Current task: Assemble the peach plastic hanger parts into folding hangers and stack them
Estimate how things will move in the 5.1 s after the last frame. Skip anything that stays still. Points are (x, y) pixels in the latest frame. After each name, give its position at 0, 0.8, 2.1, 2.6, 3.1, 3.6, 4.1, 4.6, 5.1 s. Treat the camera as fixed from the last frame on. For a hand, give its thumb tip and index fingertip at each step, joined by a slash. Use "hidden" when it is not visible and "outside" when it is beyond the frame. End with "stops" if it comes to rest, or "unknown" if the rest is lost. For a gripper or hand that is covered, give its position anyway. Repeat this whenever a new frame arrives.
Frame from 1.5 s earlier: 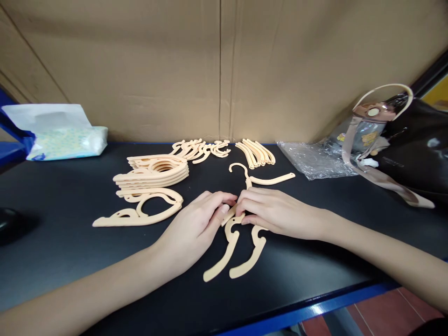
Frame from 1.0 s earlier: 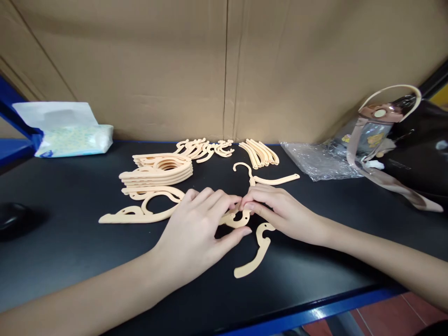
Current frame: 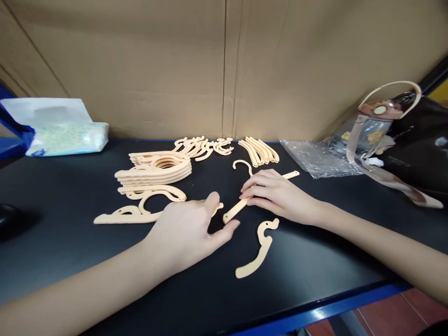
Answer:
peach folding hanger body with hook: (252, 181) (253, 182) (255, 183) (255, 191) (255, 191) (249, 190) (248, 210) (232, 205) (229, 200)
peach notched hanger end piece: (214, 207) (211, 207) (212, 207) (226, 206) (241, 205) hidden hidden hidden hidden
left hand: (227, 218)/(209, 221) (228, 216)/(207, 223) (224, 210)/(206, 222) (233, 239)/(226, 246) (227, 223)/(239, 229) (217, 216)/(233, 213) (205, 204)/(226, 199) (226, 209)/(232, 208) (219, 207)/(227, 209)
right hand: (247, 202)/(243, 204) (246, 202)/(243, 205) (246, 200)/(244, 201) (253, 219)/(247, 209) (256, 215)/(247, 206) (251, 194)/(249, 188) (250, 218)/(247, 208) (248, 217)/(236, 228) (273, 243)/(264, 236)

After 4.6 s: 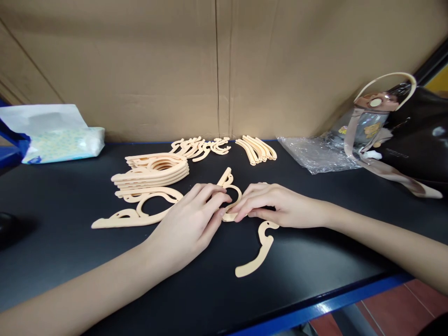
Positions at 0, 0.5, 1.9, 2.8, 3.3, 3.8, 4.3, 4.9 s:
peach folding hanger body with hook: (230, 203) (227, 199) (212, 188) (210, 189) stops
peach notched hanger end piece: (265, 248) (264, 247) (278, 200) (280, 210) stops
left hand: (224, 208)/(230, 207) (217, 207)/(225, 208) (250, 205)/(252, 206) (255, 212)/(259, 213) (255, 213)/(261, 212) (253, 215)/(262, 209) (253, 212)/(261, 206) (251, 215)/(256, 216)
right hand: (246, 215)/(234, 227) (272, 241)/(262, 234) (272, 209)/(277, 210) (276, 219)/(276, 218) (276, 217)/(277, 220) (276, 216)/(277, 219) (275, 216)/(278, 218) (275, 221)/(277, 221)

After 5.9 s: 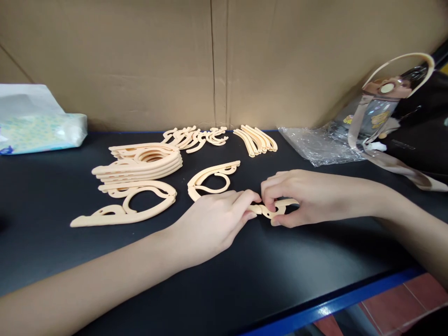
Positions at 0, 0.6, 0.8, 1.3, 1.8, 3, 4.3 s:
peach folding hanger body with hook: (205, 186) (227, 192) (227, 196) (227, 200) (230, 204) (256, 200) (261, 207)
peach notched hanger end piece: (281, 204) (272, 201) (271, 202) (260, 218) (252, 216) (243, 181) (241, 213)
left hand: (251, 210)/(256, 208) (230, 189)/(231, 156) (225, 189)/(228, 162) (226, 190)/(228, 166) (227, 184)/(227, 167) (246, 204)/(241, 178) (255, 229)/(251, 182)
right hand: (273, 221)/(278, 220) (278, 212)/(279, 219) (277, 202)/(280, 220) (263, 207)/(267, 219) (270, 238)/(235, 210) (258, 191)/(254, 192) (255, 196)/(255, 181)

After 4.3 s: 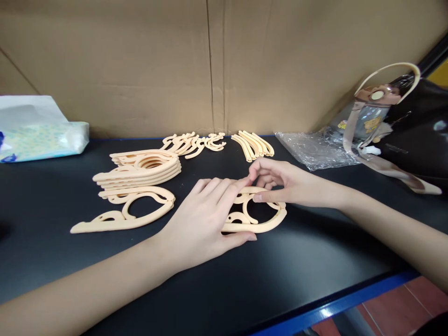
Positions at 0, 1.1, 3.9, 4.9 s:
peach folding hanger body with hook: (258, 211) (157, 206) hidden (127, 211)
peach notched hanger end piece: (238, 217) (127, 218) hidden hidden
left hand: (252, 234)/(248, 186) (147, 221)/(155, 179) (197, 229)/(207, 218) (221, 260)/(239, 234)
right hand: (251, 201)/(251, 186) (243, 205)/(233, 193) (240, 211)/(234, 208) (193, 141)/(188, 143)

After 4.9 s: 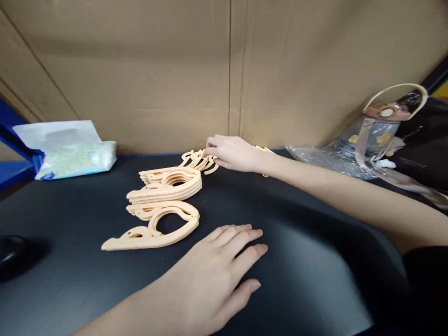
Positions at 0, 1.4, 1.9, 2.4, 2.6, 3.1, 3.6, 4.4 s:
pair of peach notched hanger end pieces: (211, 161) (251, 204) (255, 236) stops
left hand: (255, 280)/(269, 252) (240, 242)/(254, 219) (239, 246)/(260, 224) stops
right hand: (215, 157)/(209, 159) (259, 223)/(263, 228) (236, 199)/(229, 182) (208, 185)/(209, 172) (210, 172)/(210, 166) (223, 161)/(227, 161) (225, 158)/(225, 160) (231, 157)/(233, 160)

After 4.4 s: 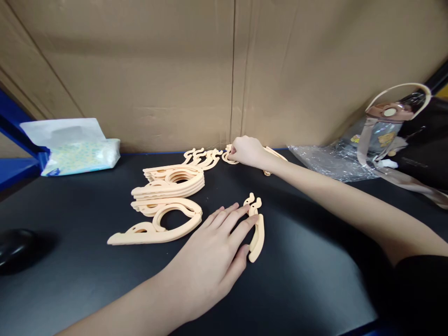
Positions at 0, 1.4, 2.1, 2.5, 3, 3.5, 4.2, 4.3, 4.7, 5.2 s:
pair of peach notched hanger end pieces: (257, 232) (246, 258) (249, 259) (249, 259) (249, 259) (249, 259) (249, 259) (249, 259) (249, 259) (254, 276)
peach hanger hook: (230, 152) (266, 215) (267, 218) (267, 218) (267, 218) (267, 218) (267, 218) (267, 218) (267, 218) (276, 228)
pair of curved peach hanger arms: hidden (280, 155) (278, 156) (279, 156) hidden hidden hidden hidden (283, 148) (251, 188)
left hand: (243, 244)/(260, 221) (242, 241)/(259, 229) (245, 248)/(264, 233) (247, 247)/(264, 234) (247, 247)/(263, 235) (247, 247)/(262, 237) (247, 249)/(262, 238) (247, 248)/(262, 237) (246, 249)/(263, 241) (249, 291)/(277, 249)
right hand: (232, 155)/(234, 158) (276, 159)/(275, 158) (269, 152)/(271, 144) (271, 154)/(275, 147) unknown

